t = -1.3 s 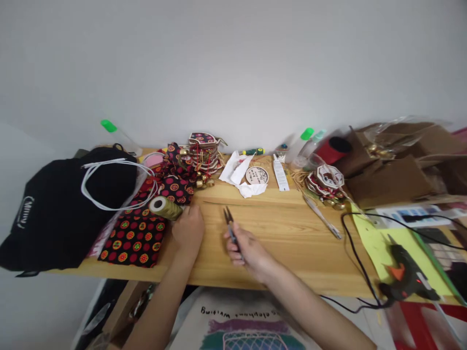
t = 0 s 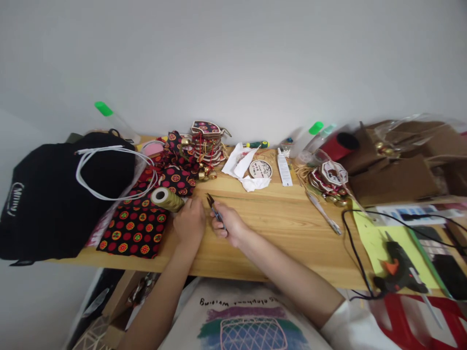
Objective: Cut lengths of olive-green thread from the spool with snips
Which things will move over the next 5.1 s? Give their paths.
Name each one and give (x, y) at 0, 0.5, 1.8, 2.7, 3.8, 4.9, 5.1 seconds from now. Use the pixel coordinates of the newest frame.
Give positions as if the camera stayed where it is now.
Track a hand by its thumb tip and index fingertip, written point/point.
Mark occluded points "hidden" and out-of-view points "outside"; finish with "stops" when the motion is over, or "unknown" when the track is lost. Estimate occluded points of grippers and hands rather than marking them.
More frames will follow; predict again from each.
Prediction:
blue-handled thread snips: (215, 211) (212, 211) (210, 210) (210, 209) (209, 209) (213, 211) (262, 209)
left hand: (198, 203)/(198, 207) (198, 204)/(198, 207) (199, 203)/(198, 207) (198, 203)/(199, 207) (199, 204)/(200, 207) (197, 202)/(199, 200) (204, 204)/(206, 202)
right hand: (217, 203)/(215, 213) (214, 202)/(213, 212) (210, 202)/(210, 213) (210, 204)/(210, 214) (209, 204)/(210, 214) (216, 204)/(216, 215) (262, 197)/(256, 211)

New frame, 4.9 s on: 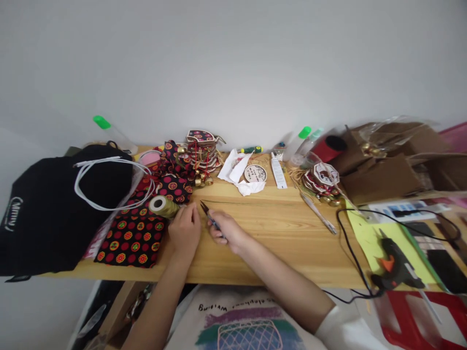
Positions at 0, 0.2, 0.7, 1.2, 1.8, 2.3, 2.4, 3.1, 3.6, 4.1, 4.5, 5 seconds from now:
blue-handled thread snips: (210, 217) (257, 212) (306, 217) (300, 214) (299, 213) (299, 212) (299, 212) (297, 212) (324, 219) (287, 228) (263, 233) (263, 233)
length of olive-green thread: hidden hidden hidden hidden hidden hidden hidden hidden hidden (209, 222) (246, 238) (246, 240)
left hand: (194, 209)/(196, 206) (201, 210)/(203, 208) (206, 225)/(210, 221) (205, 224)/(209, 219) (206, 222)/(210, 217) (207, 219)/(210, 216) (207, 218)/(210, 216) (208, 218)/(211, 215) (206, 217)/(209, 215) (228, 232)/(232, 235) (237, 241)/(244, 243) (240, 244)/(245, 247)
right hand: (212, 209)/(213, 220) (257, 200)/(252, 214) (304, 226)/(297, 217) (298, 223)/(294, 215) (298, 222)/(295, 216) (298, 221)/(294, 214) (298, 221)/(294, 213) (296, 221)/(294, 210) (320, 226)/(314, 210) (281, 234)/(274, 233) (251, 243)/(246, 234) (248, 241)/(251, 244)

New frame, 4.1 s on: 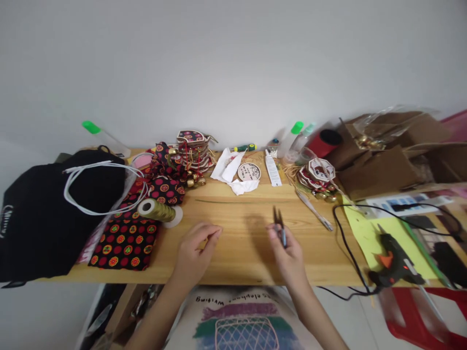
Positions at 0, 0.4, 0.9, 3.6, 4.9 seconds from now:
blue-handled thread snips: (279, 227) (253, 232) (253, 232) (284, 224) (285, 242)
length of olive-green thread: (198, 223) (235, 238) (235, 240) (242, 227) (254, 248)
left hand: (218, 232)/(222, 235) (226, 241)/(233, 243) (229, 244)/(234, 247) (210, 228)/(206, 218) (243, 241)/(239, 242)
right hand: (272, 233)/(266, 231) (240, 243)/(237, 234) (237, 241)/(241, 244) (275, 226)/(275, 230) (266, 255)/(267, 260)

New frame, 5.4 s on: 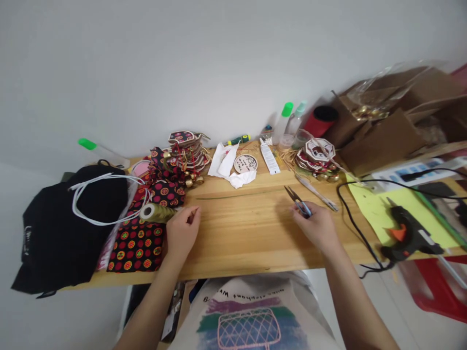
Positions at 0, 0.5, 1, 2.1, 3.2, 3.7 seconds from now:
blue-handled thread snips: (299, 202) (303, 185) (302, 183) (302, 183) (305, 184) (310, 184)
length of olive-green thread: (246, 208) (246, 196) stops
left hand: (198, 211)/(199, 212) (194, 208)/(195, 209) (193, 207)/(192, 209) (190, 205)/(189, 207) stops
right hand: (291, 209)/(292, 214) (300, 193)/(300, 195) (296, 191)/(299, 194) (296, 191)/(299, 194) (301, 188)/(302, 191) (302, 184)/(303, 189)

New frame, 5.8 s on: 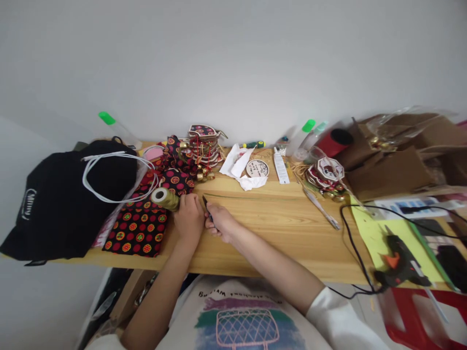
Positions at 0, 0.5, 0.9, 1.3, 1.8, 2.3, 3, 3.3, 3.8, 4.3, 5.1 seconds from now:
blue-handled thread snips: (207, 209) (208, 210) (208, 210) (207, 209) (220, 212) (254, 212) (292, 212) stops
left hand: (195, 198)/(197, 201) (195, 198)/(197, 200) (196, 199)/(196, 200) (196, 198)/(197, 200) (198, 205)/(199, 198) (201, 207)/(203, 197) stops

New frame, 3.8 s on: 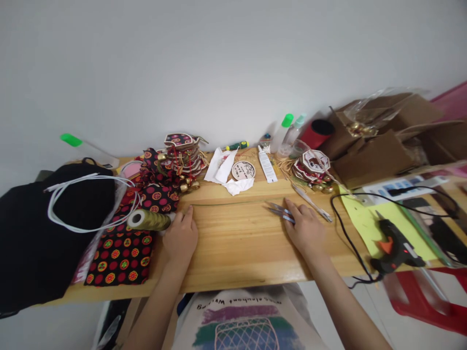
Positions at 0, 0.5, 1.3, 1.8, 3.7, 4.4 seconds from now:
blue-handled thread snips: (282, 212) (281, 211) (282, 211) (283, 211) (294, 207) (295, 207)
left hand: (189, 219)/(189, 208) (189, 220)/(190, 208) (190, 219)/(190, 207) (188, 219)/(189, 208) (238, 244)/(238, 245) (240, 241)/(248, 237)

